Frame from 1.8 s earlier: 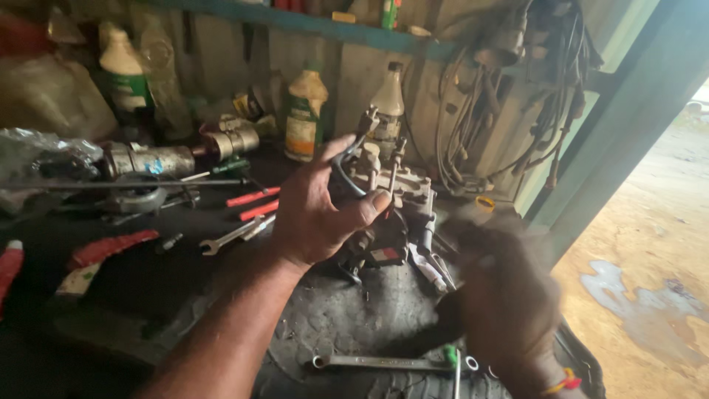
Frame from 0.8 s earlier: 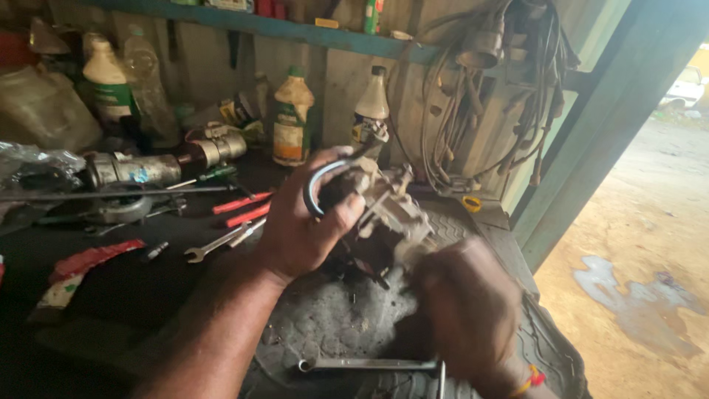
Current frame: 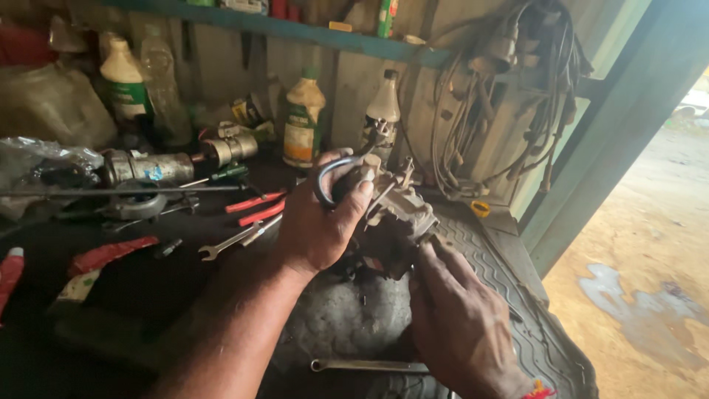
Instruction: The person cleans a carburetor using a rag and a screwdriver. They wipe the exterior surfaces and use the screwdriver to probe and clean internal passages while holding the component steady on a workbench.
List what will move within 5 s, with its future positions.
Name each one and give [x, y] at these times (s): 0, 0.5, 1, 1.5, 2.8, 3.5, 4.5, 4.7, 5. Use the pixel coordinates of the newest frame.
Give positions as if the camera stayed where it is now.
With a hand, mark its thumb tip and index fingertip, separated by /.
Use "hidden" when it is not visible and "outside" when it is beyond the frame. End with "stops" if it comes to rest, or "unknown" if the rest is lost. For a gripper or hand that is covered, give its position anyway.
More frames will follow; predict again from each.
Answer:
grey metal carburetor with black hose: [388, 219] [388, 221] [387, 223] [382, 221] [389, 221] [409, 232] stops
dark greasy green rag: [430, 244] [436, 235] [444, 252] [406, 283] [413, 256] [461, 231] [428, 236] [432, 243] [428, 248]
left hand: [365, 186]/[357, 161] [364, 186]/[356, 157] [360, 186]/[364, 162] [361, 181]/[357, 162] [367, 186]/[358, 157] [399, 207]/[393, 170] [401, 210]/[396, 169] [401, 211]/[393, 169] [396, 205]/[393, 169]
right hand: [415, 280]/[420, 244] [442, 257]/[436, 241] [432, 260]/[423, 263] [409, 254]/[398, 271] [398, 275]/[396, 249] [459, 245]/[464, 229] [418, 259]/[426, 229] [407, 275]/[431, 227] [406, 277]/[420, 255]

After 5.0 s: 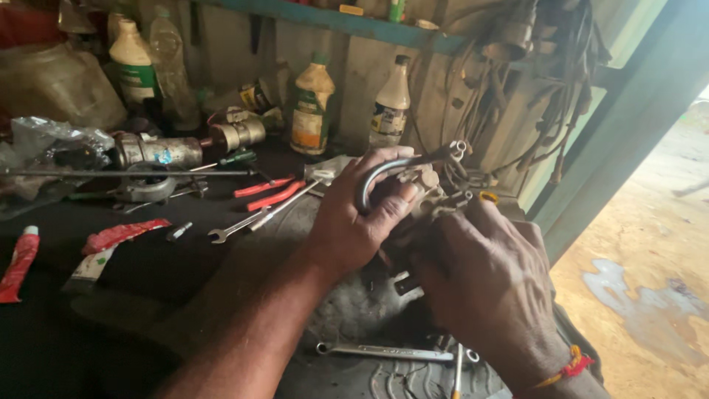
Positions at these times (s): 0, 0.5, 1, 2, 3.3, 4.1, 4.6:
grey metal carburetor with black hose: [421, 222] [405, 211] [388, 205] [384, 221] [381, 226] [379, 230] [380, 232]
dark greasy green rag: [441, 235] [475, 274] [434, 221] [452, 226] [435, 238] [438, 227] [450, 219]
left hand: [410, 190]/[406, 152] [373, 170]/[390, 155] [362, 166]/[378, 148] [343, 164]/[358, 147] [339, 163]/[347, 151] [329, 157]/[350, 167] [331, 159]/[353, 167]
right hand: [418, 264]/[433, 241] [490, 265]/[467, 261] [412, 257]/[441, 214] [465, 233]/[472, 202] [426, 262]/[417, 232] [432, 241]/[432, 222] [444, 238]/[434, 215]

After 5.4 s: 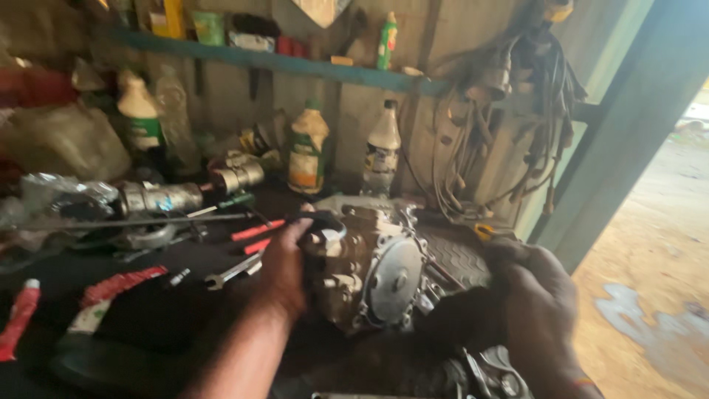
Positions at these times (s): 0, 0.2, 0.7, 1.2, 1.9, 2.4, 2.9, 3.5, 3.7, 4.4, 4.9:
grey metal carburetor with black hose: [368, 269] [370, 271] [365, 269] [368, 273] [368, 273] [362, 268] [363, 263] [383, 269] [365, 276] [363, 266] [376, 267]
dark greasy green rag: [485, 290] [498, 286] [450, 258] [420, 268] [435, 272] [407, 270] [385, 292] [455, 252] [408, 248] [389, 286] [471, 293]
left hand: [305, 220]/[324, 216] [310, 219]/[333, 220] [307, 221]/[327, 221] [308, 225]/[329, 220] [311, 223]/[329, 223] [314, 222]/[330, 217] [309, 220]/[324, 215] [341, 203]/[363, 212] [339, 205]/[360, 212] [318, 212]/[328, 206] [324, 217]/[323, 208]
right hand: [508, 264]/[497, 248] [509, 272]/[499, 266] [445, 260]/[438, 241] [435, 259]/[433, 250] [437, 270]/[435, 256] [401, 267]/[413, 266] [378, 315]/[378, 301] [454, 261]/[450, 242] [400, 284]/[393, 226] [398, 303]/[381, 256] [477, 275]/[476, 261]

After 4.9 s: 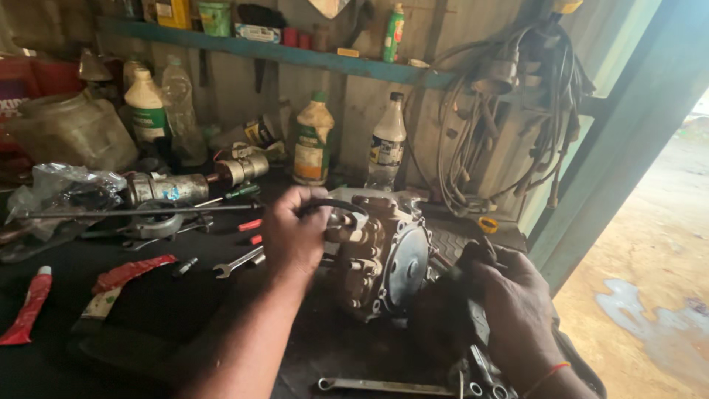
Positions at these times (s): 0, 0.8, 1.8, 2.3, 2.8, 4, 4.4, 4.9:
grey metal carburetor with black hose: [377, 255] [387, 260] [377, 279] [359, 264] [372, 261] [385, 260] [374, 264] [384, 263]
dark greasy green rag: [471, 283] [472, 281] [416, 268] [384, 243] [427, 277] [473, 263] [427, 266] [491, 267]
left hand: [326, 205]/[325, 195] [333, 171]/[337, 216] [388, 181]/[364, 231] [341, 179]/[342, 211] [316, 183]/[322, 196] [326, 184]/[312, 215] stops
right hand: [478, 265]/[477, 251] [492, 250]/[488, 244] [398, 268]/[394, 247] [376, 300]/[367, 236] [450, 264]/[439, 258] [492, 251]/[487, 236] [408, 277]/[411, 238] [534, 239]/[513, 240]

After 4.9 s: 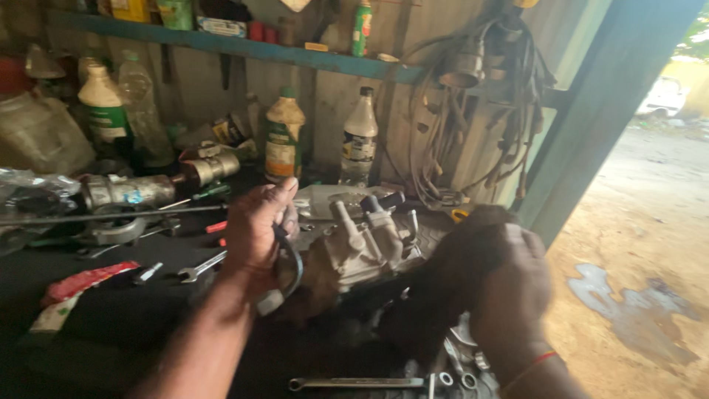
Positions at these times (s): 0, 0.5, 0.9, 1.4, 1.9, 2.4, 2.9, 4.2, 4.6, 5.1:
grey metal carburetor with black hose: [354, 257] [352, 257] [349, 257] [345, 255] [356, 257] [347, 260] [355, 255] [370, 283] [365, 268] [361, 276]
dark greasy green rag: [460, 255] [413, 230] [417, 226] [405, 231] [440, 247] [421, 250] [452, 297] [445, 326] [448, 336] [437, 322]
left hand: [288, 181]/[277, 209] [288, 185]/[285, 207] [296, 179]/[285, 207] [293, 178]/[288, 201] [288, 179]/[305, 200] [284, 185]/[307, 206] [283, 192]/[298, 214] [308, 217]/[318, 232] [300, 190]/[309, 212] [293, 193]/[308, 213]
right hand: [500, 225]/[480, 227] [411, 230]/[420, 212] [411, 226]/[424, 212] [408, 228]/[417, 210] [474, 212]/[456, 208] [409, 274]/[401, 258] [475, 300]/[465, 285] [449, 321]/[446, 306] outside/[475, 393] [469, 332]/[469, 304]

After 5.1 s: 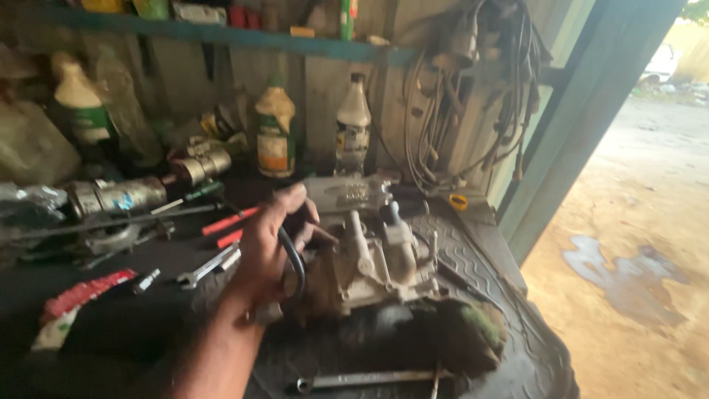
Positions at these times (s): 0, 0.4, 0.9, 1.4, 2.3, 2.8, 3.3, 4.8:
green-handled screwdriver with yellow sleeve: [435, 386] [435, 386] [521, 344] [544, 281] [545, 305] [561, 280] [565, 277] [562, 293]
right hand: [474, 323]/[473, 295] [471, 301]/[485, 266] [514, 302]/[541, 254] [543, 266]/[608, 234] [442, 283]/[447, 278] [462, 274]/[466, 273] [476, 275]/[479, 279] [468, 284]/[478, 285]

